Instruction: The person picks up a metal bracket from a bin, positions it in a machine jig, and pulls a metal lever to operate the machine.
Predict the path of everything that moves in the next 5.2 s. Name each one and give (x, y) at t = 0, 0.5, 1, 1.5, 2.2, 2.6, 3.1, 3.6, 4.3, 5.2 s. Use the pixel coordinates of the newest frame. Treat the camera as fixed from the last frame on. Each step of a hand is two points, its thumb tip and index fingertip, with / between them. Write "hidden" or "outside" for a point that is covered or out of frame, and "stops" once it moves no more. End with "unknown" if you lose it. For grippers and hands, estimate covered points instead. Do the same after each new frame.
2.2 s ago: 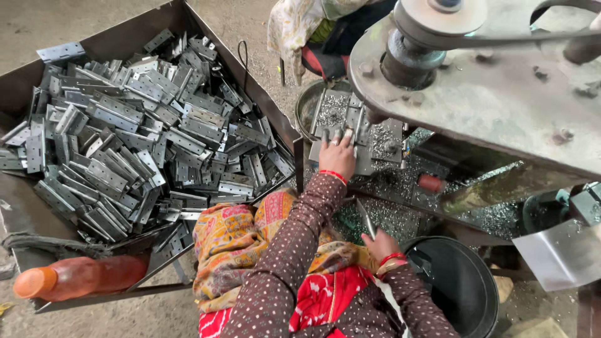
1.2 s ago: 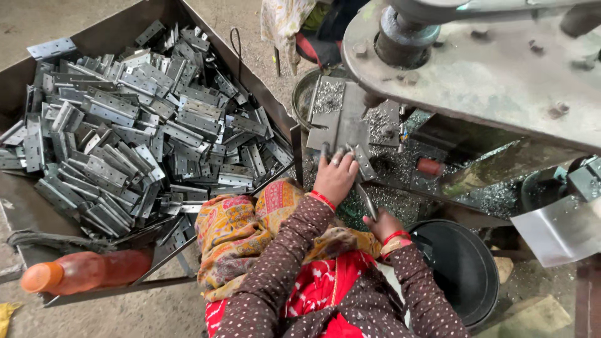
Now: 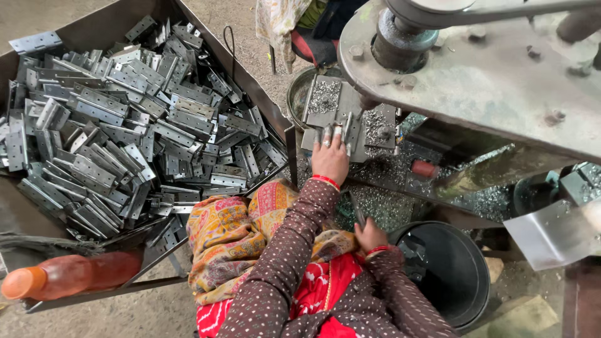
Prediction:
metal lever handle: (358, 209) (358, 208) (359, 209) (358, 215) (361, 210) (361, 207) (359, 212) (369, 201) (372, 202) (370, 206)
steel hinge bracket: (347, 130) (347, 124) (351, 122) (350, 119) (351, 121) (349, 122) (344, 108) (352, 107) stops
left hand: (345, 151)/(340, 143) (343, 146)/(341, 142) (346, 149)/(343, 141) (346, 148)/(343, 148) (346, 150)/(342, 148) (351, 152)/(348, 147) (345, 139)/(344, 144) (222, 176)/(224, 178) (183, 195)/(190, 181) (206, 138)/(180, 117)
right hand: (355, 222)/(365, 220) (357, 223)/(367, 225) (353, 221)/(365, 224) (353, 225)/(361, 226) (359, 226)/(372, 226) (358, 224)/(372, 224) (356, 222)/(366, 222) (365, 218)/(379, 224) stops

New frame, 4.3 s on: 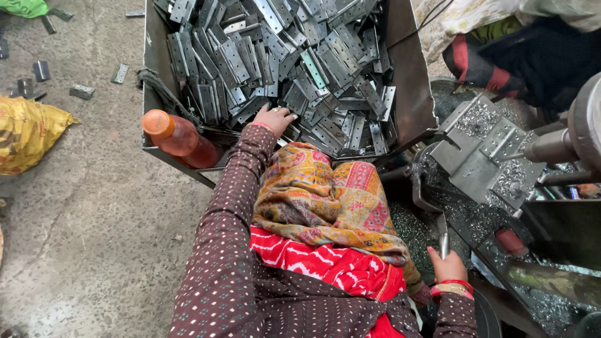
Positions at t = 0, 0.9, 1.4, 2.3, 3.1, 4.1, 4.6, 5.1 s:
metal lever handle: (443, 237) (437, 239) (438, 235) (429, 233) (417, 235) (428, 234) (423, 235) (422, 235)
steel hinge bracket: (502, 142) (502, 142) (502, 142) (502, 142) (506, 131) (513, 121) hidden hidden
steel hinge bracket: hidden hidden (300, 87) (474, 171) (483, 158) (494, 149) (496, 150) (502, 137)
left hand: (283, 124)/(295, 115) (334, 85)/(325, 52) (293, 115)/(308, 100) (460, 187)/(465, 165) (470, 175)/(468, 166) (473, 167)/(470, 164) (471, 170)/(471, 165) (481, 161)/(477, 160)
right hand: (429, 249)/(438, 261) (425, 250)/(432, 262) (426, 247)/(434, 258) (418, 246)/(428, 254) (410, 245)/(418, 250) (416, 248)/(426, 256) (414, 247)/(423, 254) (415, 246)/(422, 252)

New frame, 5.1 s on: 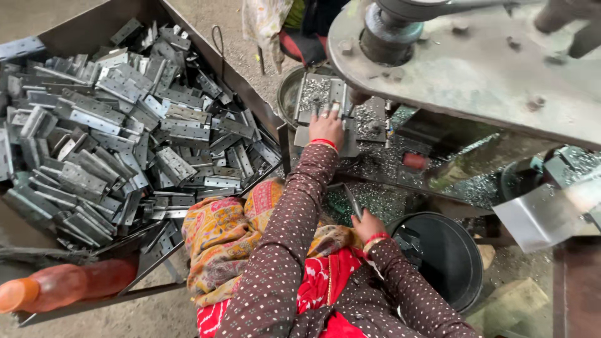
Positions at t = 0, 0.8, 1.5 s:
steel hinge bracket: (340, 99) (341, 101) (345, 131)
left hand: (339, 125)/(339, 125) (338, 129)/(336, 130) (348, 139)/(344, 136)

